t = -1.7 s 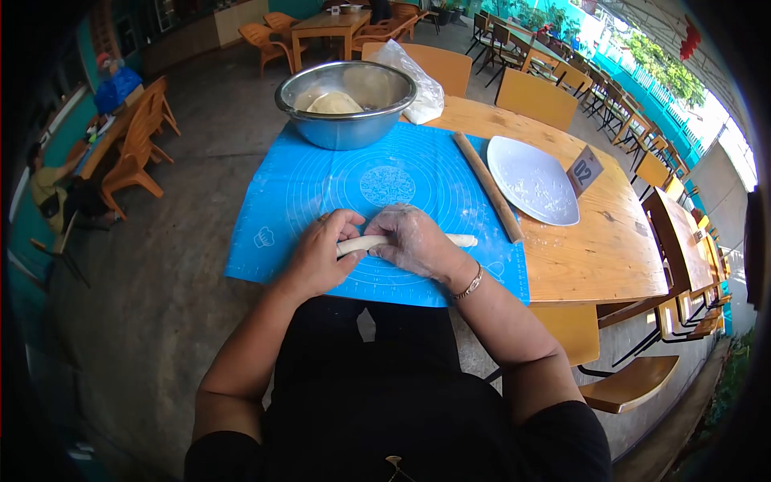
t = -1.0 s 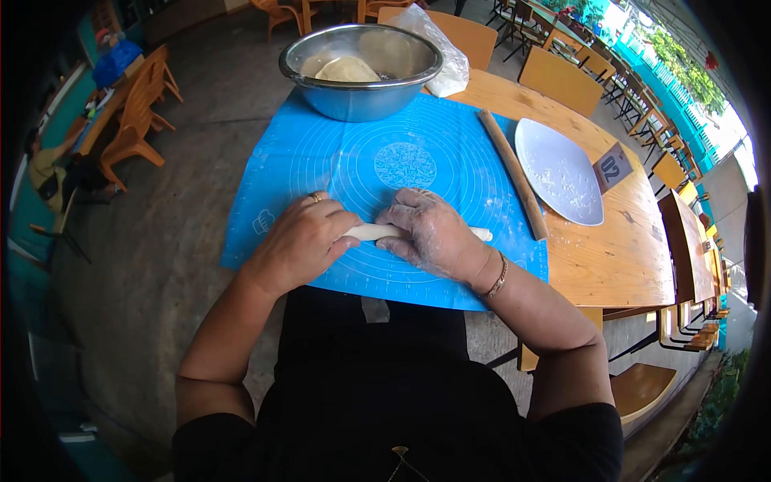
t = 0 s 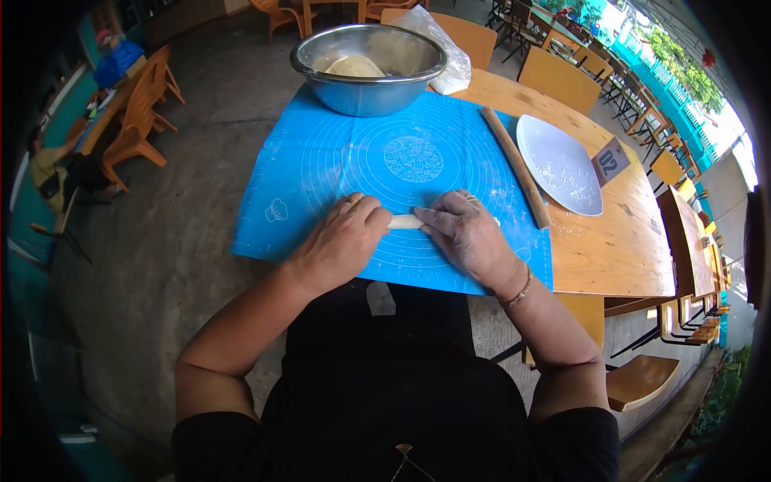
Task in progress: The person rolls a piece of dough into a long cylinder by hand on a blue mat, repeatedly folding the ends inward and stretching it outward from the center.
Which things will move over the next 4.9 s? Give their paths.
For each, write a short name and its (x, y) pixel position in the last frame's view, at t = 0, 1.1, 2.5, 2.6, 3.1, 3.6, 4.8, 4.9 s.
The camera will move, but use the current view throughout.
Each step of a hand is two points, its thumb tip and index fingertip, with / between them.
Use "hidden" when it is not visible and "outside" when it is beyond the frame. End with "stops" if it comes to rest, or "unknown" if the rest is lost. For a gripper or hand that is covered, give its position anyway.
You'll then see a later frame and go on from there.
long white dough roll: (412, 222) (416, 219) (425, 220) (426, 220) (426, 219) (424, 219) (423, 206) (424, 205)
left hand: (382, 232)/(388, 210) (394, 229)/(400, 209) (384, 227)/(386, 207) (385, 226)/(386, 204) (383, 224)/(384, 204) (357, 218)/(368, 206) (367, 209)/(373, 193) (360, 207)/(369, 191)
right hand: (430, 228)/(420, 210) (442, 228)/(436, 208) (474, 226)/(474, 202) (473, 227)/(475, 204) (473, 223)/(475, 204) (477, 222)/(477, 208) (470, 218)/(468, 203) (480, 218)/(480, 200)

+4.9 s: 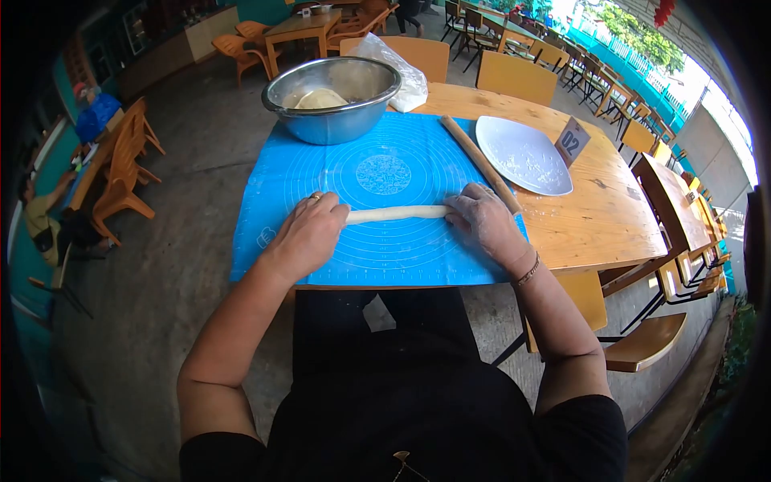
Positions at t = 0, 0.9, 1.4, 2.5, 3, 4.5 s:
left hand: (340, 223)/(347, 208) (370, 218)/(377, 201) (350, 216)/(365, 200) (361, 218)/(367, 202) (370, 215)/(370, 201) (351, 220)/(360, 206)
right hand: (451, 216)/(448, 199) (435, 213)/(424, 203) (448, 213)/(435, 200) (423, 214)/(422, 201) (427, 212)/(425, 201) (426, 214)/(428, 212)

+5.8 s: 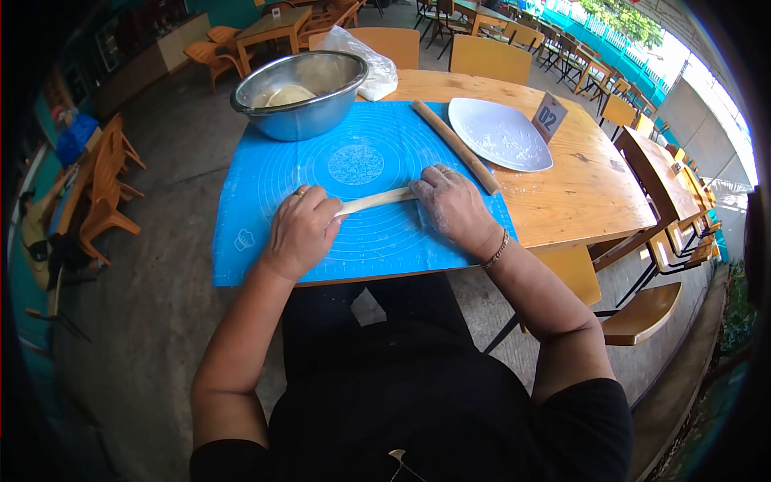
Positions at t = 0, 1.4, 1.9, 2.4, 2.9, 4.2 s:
long white dough roll: (373, 200) (362, 208) (358, 209) stops
left hand: (342, 214)/(338, 208) (328, 219)/(328, 208) (306, 216)/(316, 200) (299, 224)/(304, 196) (294, 220)/(296, 204) (292, 216)/(286, 205)
right hand: (421, 195)/(418, 185) (390, 205)/(383, 195) (348, 215)/(342, 201) (330, 213)/(321, 202) (310, 225)/(303, 206) (309, 228)/(306, 212)

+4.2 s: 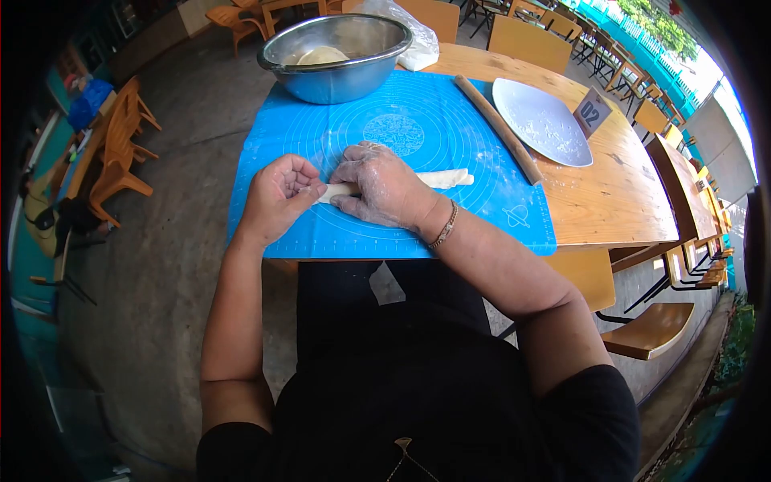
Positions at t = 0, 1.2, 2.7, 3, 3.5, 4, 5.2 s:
long white dough roll: (392, 184) (389, 184) (405, 177) (408, 180) (407, 176) (402, 180) (399, 178)
left hand: (321, 185)/(315, 173) (334, 195)/(341, 156) (369, 182)/(380, 164) (369, 182)/(377, 169) (358, 182)/(373, 164) (347, 192)/(353, 174) (424, 183)/(430, 167)
right hand: (339, 199)/(337, 181) (354, 192)/(350, 178) (454, 182)/(449, 163) (455, 182)/(455, 169) (454, 177)/(447, 162) (457, 175)/(450, 162) (457, 180)/(452, 168)

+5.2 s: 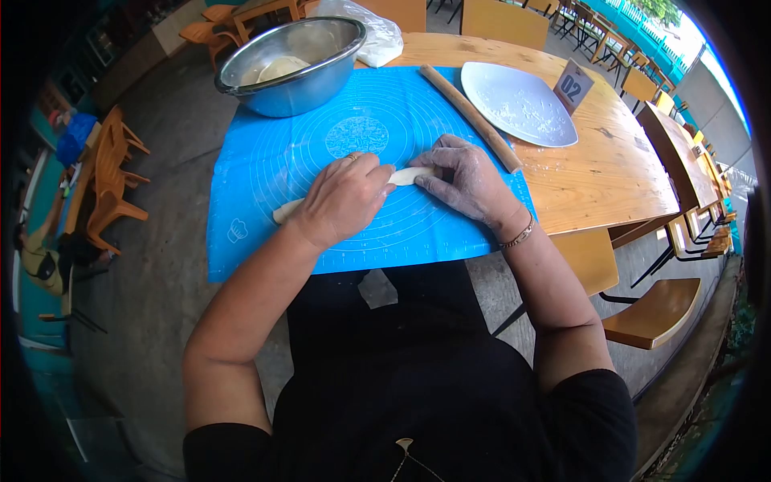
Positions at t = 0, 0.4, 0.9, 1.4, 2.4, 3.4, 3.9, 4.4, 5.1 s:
long white dough roll: (363, 186) (362, 186) (363, 187) (360, 189) (360, 190) (362, 191) (362, 191) (361, 193) (376, 176)
left hand: (389, 187)/(393, 169) (389, 185)/(396, 167) (394, 186)/(400, 166) (401, 184)/(404, 166) (398, 190)/(395, 189) (403, 189)/(404, 167) (402, 185)/(401, 171) (404, 189)/(399, 176) (343, 191)/(343, 177)

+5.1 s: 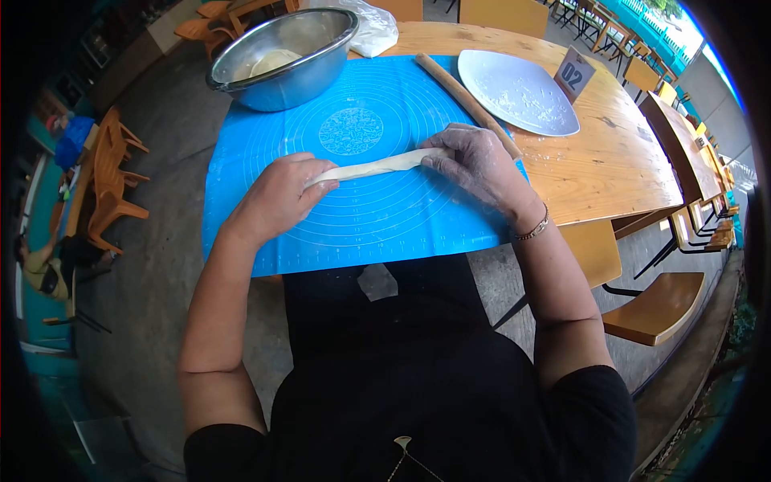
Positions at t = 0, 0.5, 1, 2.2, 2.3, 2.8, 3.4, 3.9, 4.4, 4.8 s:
long white dough roll: (370, 169) (360, 172) (361, 186) (355, 149) (356, 142) (351, 137) (357, 142) (379, 196) (374, 176) (370, 152)
left hand: (336, 185)/(337, 170) (310, 187)/(316, 167) (322, 188)/(327, 161) (374, 187)/(343, 134) (369, 165)/(340, 121) (364, 187)/(335, 129) (308, 150)/(303, 145) (338, 219)/(337, 178) (388, 241)/(358, 163) (366, 146)/(334, 111)
right hand: (428, 161)/(424, 150) (433, 164)/(421, 147) (423, 177)/(411, 147) (382, 169)/(398, 123) (377, 151)/(395, 112) (384, 169)/(401, 116) (415, 123)/(416, 119) (454, 188)/(434, 146) (397, 200)/(408, 145) (381, 130)/(399, 99)

